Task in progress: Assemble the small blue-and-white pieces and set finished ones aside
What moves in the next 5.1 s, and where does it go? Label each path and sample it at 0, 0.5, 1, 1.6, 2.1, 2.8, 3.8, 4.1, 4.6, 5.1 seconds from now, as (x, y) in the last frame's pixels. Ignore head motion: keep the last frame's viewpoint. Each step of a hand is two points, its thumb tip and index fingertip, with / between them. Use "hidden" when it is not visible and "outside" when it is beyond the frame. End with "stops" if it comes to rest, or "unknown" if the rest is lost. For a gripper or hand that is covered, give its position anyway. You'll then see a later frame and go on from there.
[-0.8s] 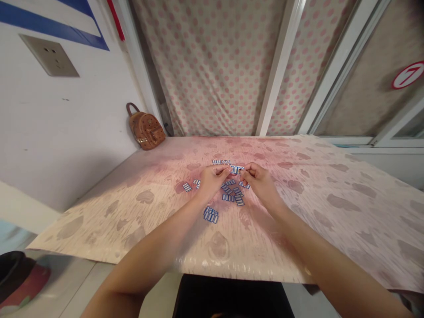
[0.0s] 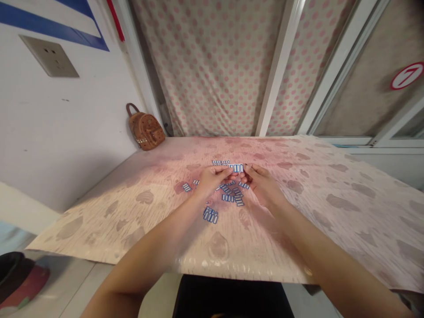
blue-and-white striped piece stack: (237, 168) (237, 168) (237, 167) (220, 157) (211, 152) (215, 155) (216, 157) (217, 158) (222, 162) (233, 170)
blue-and-white striped piece: (211, 212) (211, 212) (211, 212) (211, 212) hidden hidden (214, 207) (223, 201) (226, 180) (237, 171)
left hand: (235, 168)/(236, 170) (237, 169)/(238, 172) (236, 168)/(236, 171) (216, 157)/(217, 159) (207, 152)/(208, 154) (209, 156)/(212, 157) (211, 157)/(213, 159) (212, 158)/(213, 160) (219, 161)/(219, 164) (233, 170)/(231, 173)
right hand: (244, 165)/(243, 173) (243, 167)/(245, 173) (240, 169)/(243, 173) (214, 205)/(217, 204) (212, 217)/(208, 211) (214, 216)/(208, 210) (221, 208)/(222, 211) (232, 200)/(223, 206) (233, 183)/(232, 186) (244, 175)/(242, 178)

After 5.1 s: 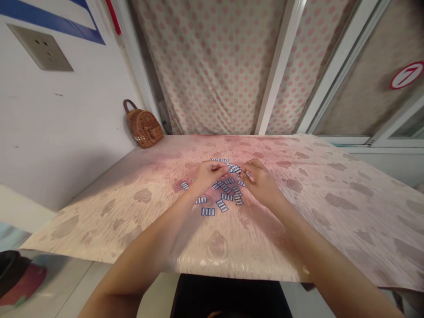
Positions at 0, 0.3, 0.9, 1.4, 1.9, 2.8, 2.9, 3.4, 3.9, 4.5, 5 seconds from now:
blue-and-white striped piece stack: (233, 169) (233, 170) (236, 169) (236, 170) (237, 169) (228, 163) (227, 163) (222, 159) (226, 163) stops
blue-and-white striped piece: (226, 188) (226, 188) (226, 188) (226, 188) (226, 188) (226, 188) (226, 188) (226, 187) (233, 170) stops
left hand: (232, 168)/(230, 171) (233, 171)/(233, 173) (235, 170)/(234, 172) (236, 171)/(235, 173) (233, 169)/(233, 171) (226, 164)/(226, 166) (223, 163)/(224, 165) (218, 160)/(220, 162) (223, 163)/(223, 164) stops
right hand: (244, 174)/(241, 176) (244, 173)/(244, 174) (245, 172)/(244, 174) (244, 172)/(244, 174) (239, 176)/(237, 160) (244, 175)/(238, 174) (238, 184)/(235, 185) (228, 189)/(227, 188) (240, 173)/(236, 174) (243, 171)/(241, 174) (241, 172)/(242, 175)

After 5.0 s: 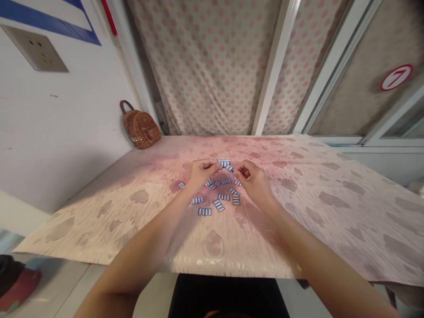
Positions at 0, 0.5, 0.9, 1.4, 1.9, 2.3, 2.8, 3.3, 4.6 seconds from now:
blue-and-white striped piece stack: (225, 164) (229, 169) (231, 173) (231, 174) (230, 173) (231, 170) (230, 169) (223, 164) (229, 171)
blue-and-white striped piece: (234, 193) (234, 193) (234, 193) (234, 193) (234, 193) (234, 193) (234, 193) (233, 192) (231, 172)
left hand: (222, 164)/(221, 166) (228, 169)/(226, 172) (228, 172)/(229, 173) (229, 174)/(230, 176) (229, 173)/(230, 173) (228, 169)/(227, 173) (227, 169)/(226, 171) (220, 164)/(220, 166) (227, 171)/(227, 174)
right hand: (237, 172)/(238, 175) (237, 172)/(236, 176) (237, 174)/(238, 177) (238, 175)/(237, 177) (236, 175)/(237, 175) (234, 176)/(229, 167) (234, 174)/(232, 164) (233, 193)/(238, 192) (238, 172)/(237, 174)

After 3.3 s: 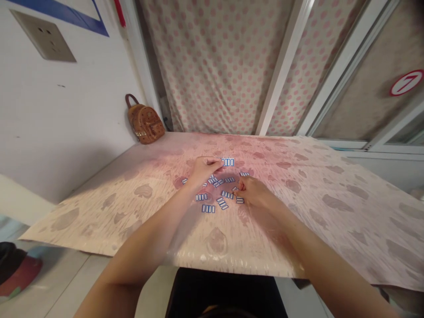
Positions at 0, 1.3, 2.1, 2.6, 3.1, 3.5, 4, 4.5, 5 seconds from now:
blue-and-white striped piece stack: (229, 162) (234, 169) (235, 171) (236, 169) (236, 169) (237, 168) (237, 169) (236, 170) (230, 169)
blue-and-white striped piece: (237, 191) (237, 170) (236, 171) (237, 169) (237, 169) hidden hidden hidden hidden
left hand: (225, 162)/(225, 164) (233, 169)/(232, 172) (235, 171)/(235, 171) (234, 168)/(232, 171) (233, 168)/(232, 171) (234, 168)/(233, 171) (234, 168)/(234, 170) (233, 168)/(232, 170) (225, 168)/(223, 169)
right hand: (236, 191)/(241, 191) (243, 171)/(242, 173) (242, 173)/(241, 174) (238, 174)/(239, 160) (239, 174)/(233, 166) (245, 162)/(241, 171) (242, 166)/(240, 173) (240, 171)/(242, 175) (239, 170)/(240, 175)

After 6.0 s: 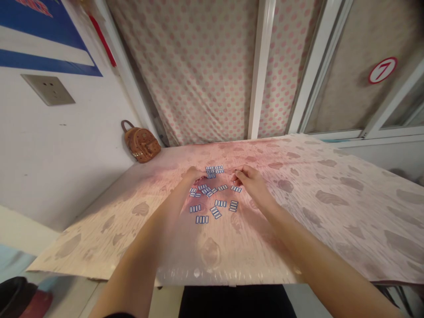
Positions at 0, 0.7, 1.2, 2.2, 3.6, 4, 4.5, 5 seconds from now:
blue-and-white striped base piece: hidden hidden hidden (212, 172) (213, 171) (213, 171) (202, 165) (202, 165)
left hand: (209, 177)/(203, 177) (209, 178)/(204, 177) (222, 187)/(217, 186) (210, 179)/(210, 178) (210, 176)/(209, 173) (212, 175)/(210, 177) (201, 169)/(200, 167) (201, 169)/(199, 168)
right hand: (235, 171)/(235, 175) (233, 171)/(234, 175) (237, 171)/(237, 176) (223, 204)/(223, 200) (215, 216)/(219, 212) (216, 209)/(221, 207) (215, 216)/(218, 212) (218, 214)/(213, 212)

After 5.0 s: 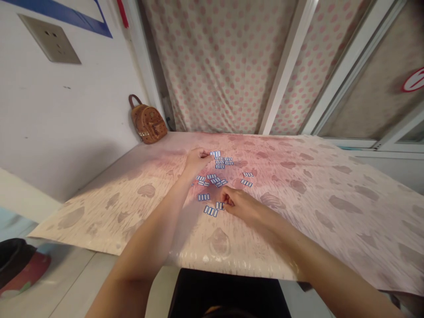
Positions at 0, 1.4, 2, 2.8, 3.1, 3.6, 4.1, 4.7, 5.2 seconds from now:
blue-and-white striped base piece: (215, 154) (238, 169) (238, 170) (238, 167) (239, 167) (240, 166) (242, 166) (235, 163) (230, 160)
blue-and-white striped piece: (220, 206) (241, 170) (240, 171) (239, 167) (240, 167) (240, 166) (242, 166) hidden hidden
left hand: (214, 157)/(212, 156) (238, 175)/(238, 176) (237, 176)/(238, 178) (236, 172)/(236, 175) (237, 171)/(235, 174) (238, 166)/(237, 169) (237, 166)/(237, 170) (232, 163)/(232, 167) (226, 161)/(227, 164)
right hand: (228, 205)/(223, 203) (248, 171)/(248, 172) (247, 170)/(247, 172) (244, 170)/(246, 172) (246, 168)/(245, 165) (246, 167)/(245, 173) (244, 172)/(239, 164) (241, 173)/(242, 175) (235, 198)/(237, 197)

